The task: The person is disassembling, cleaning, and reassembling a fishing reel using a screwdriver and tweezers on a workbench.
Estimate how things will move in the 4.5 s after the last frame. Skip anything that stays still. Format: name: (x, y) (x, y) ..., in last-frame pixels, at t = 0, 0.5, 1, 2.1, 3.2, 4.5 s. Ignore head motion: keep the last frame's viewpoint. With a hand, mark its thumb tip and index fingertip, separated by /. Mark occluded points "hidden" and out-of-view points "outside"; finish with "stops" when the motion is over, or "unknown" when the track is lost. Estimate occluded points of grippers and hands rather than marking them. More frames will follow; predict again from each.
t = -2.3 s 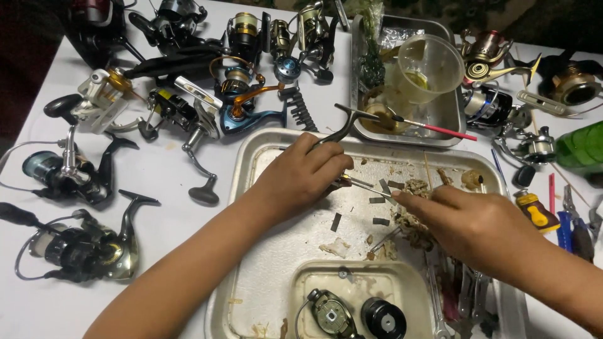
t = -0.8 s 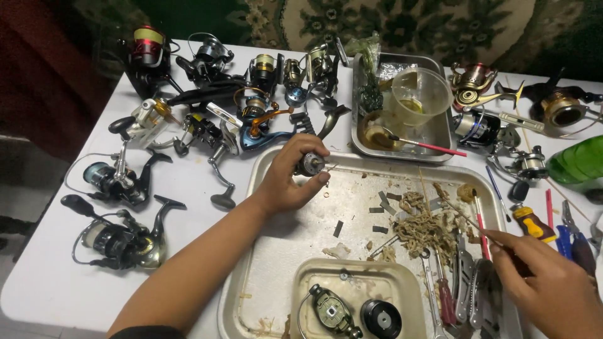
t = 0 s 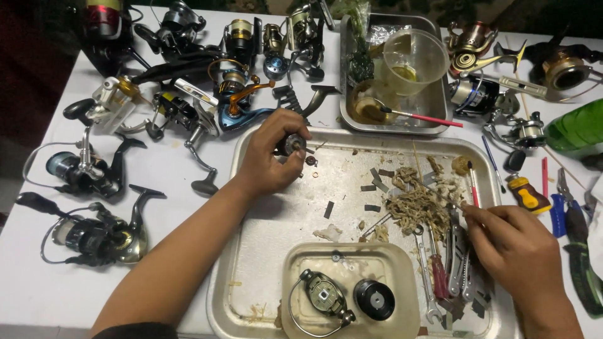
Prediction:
dark fishing reel body: (291, 144) (283, 138) (284, 139) (303, 136) (303, 117) (298, 133)
black reel spool: (374, 299) (374, 299) (374, 299) (374, 299) (374, 299) (403, 262)
left hand: (299, 150)/(306, 141) (294, 142)/(297, 135) (296, 144)/(299, 135) (317, 149)/(322, 125) (308, 129)/(318, 114) (296, 134)/(318, 118)
right hand: (472, 222)/(466, 208) (463, 223)/(457, 210) (467, 223)/(466, 211) (522, 222)/(520, 205) (399, 214)/(392, 198) (410, 285)/(391, 238)

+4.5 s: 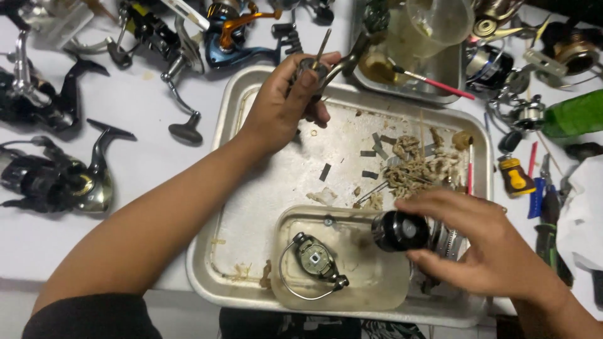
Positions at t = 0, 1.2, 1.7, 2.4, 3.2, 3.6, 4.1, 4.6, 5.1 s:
dark fishing reel body: (310, 77) (300, 70) (300, 70) (334, 111) (354, 141) (359, 136) (345, 130) (345, 147) (347, 147)
reel rotor with wire bail: (315, 259) (312, 262) (351, 251) (460, 103) (424, 114) (411, 125) (379, 143) (357, 164) (355, 164)
black reel spool: (401, 231) hidden (369, 259) stops
left hand: (313, 76)/(332, 63) (324, 85)/(322, 60) (326, 82)/(322, 58) (349, 136)/(341, 98) (361, 159)/(365, 122) (357, 158)/(367, 116) (341, 156)/(366, 94) (361, 162)/(378, 129) (365, 164)/(381, 134)
right hand: (410, 254)/(397, 205) (341, 270)/(283, 237) (387, 291)/(330, 217) (501, 117)/(437, 57) (449, 130)/(410, 76) (426, 148)/(400, 81) (373, 178)/(407, 91) (354, 205)/(382, 121) (352, 210)/(387, 119)

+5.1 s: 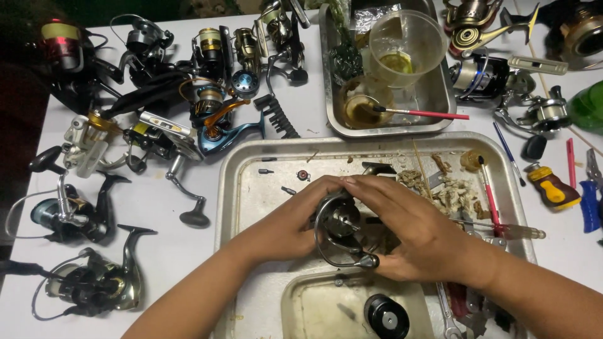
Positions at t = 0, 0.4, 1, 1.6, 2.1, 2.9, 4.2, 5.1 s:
dark fishing reel body: (325, 213) (328, 210) (322, 224) (320, 225) (319, 227) (312, 222) (214, 175) (256, 193)
reel rotor with wire bail: (341, 223) (341, 220) (341, 233) (342, 232) (340, 231) (332, 217) (213, 170) (271, 189)
small brass nut: (292, 196) (292, 196) (292, 196) (292, 196) (292, 196) (292, 196) (292, 196) (324, 184)
left hand: (345, 227)/(358, 190) (344, 233)/(350, 193) (345, 251)/(350, 213) (348, 251)/(354, 208) (348, 250)/(352, 217) (339, 252)/(344, 183) (229, 192)/(216, 154) (284, 224)/(270, 182)
right hand: (345, 275)/(349, 186) (345, 255)/(353, 184) (342, 263)/(339, 208) (340, 254)/(345, 209) (336, 259)/(341, 209) (329, 244)/(334, 196) (322, 186)/(321, 177) (326, 191)/(331, 182)

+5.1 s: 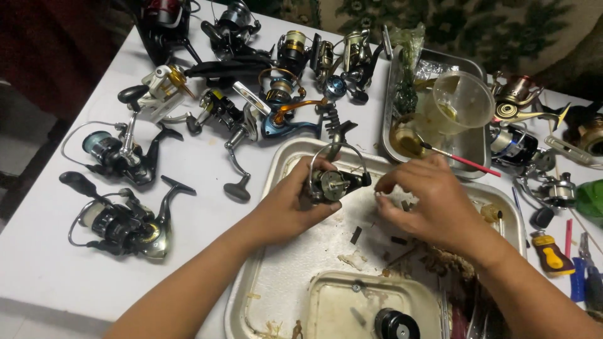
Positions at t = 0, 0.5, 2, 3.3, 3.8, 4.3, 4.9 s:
dark fishing reel body: (319, 184) (326, 202) (328, 212) stops
reel rotor with wire bail: (334, 185) (344, 203) (347, 215) stops
small brass nut: (380, 194) (371, 213) hidden hidden hidden hidden hidden
left hand: (340, 218)/(334, 178) (339, 230)/(345, 187) (341, 236)/(351, 199) (344, 234)/(352, 205) stops
right hand: (377, 201)/(383, 195) (370, 221)/(374, 214) (355, 220)/(357, 210) (360, 219)/(366, 214) (359, 218)/(364, 213) (358, 220)/(365, 211) (361, 223)/(363, 212)

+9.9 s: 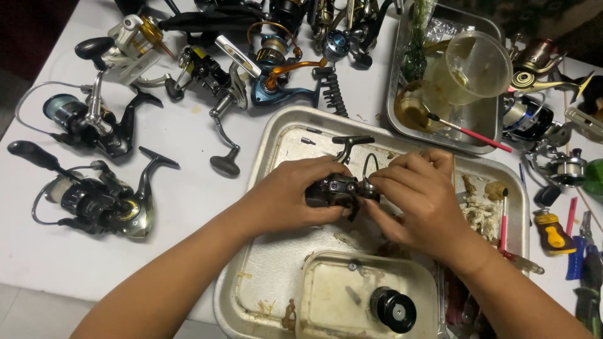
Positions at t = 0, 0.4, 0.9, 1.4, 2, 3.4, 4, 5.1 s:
dark fishing reel body: (321, 191) (320, 192) (321, 192) (321, 194) (322, 194) (317, 194) (317, 199) (352, 155)
reel rotor with wire bail: (351, 188) (350, 189) (350, 189) (351, 190) (351, 191) (339, 198) (335, 205) (357, 151)
left hand: (344, 212)/(352, 185) (346, 218)/(351, 180) (347, 218)/(352, 181) (347, 219)/(353, 182) (347, 219)/(355, 182) (327, 222)/(340, 180) (326, 229)/(340, 189) (369, 182)/(364, 137)
right hand: (363, 196)/(370, 190) (361, 200)/(370, 206) (364, 197)/(373, 191) (364, 196)/(369, 195) (362, 201)/(371, 193) (368, 203)/(373, 192) (368, 207)/(371, 213) (446, 231)/(446, 227)

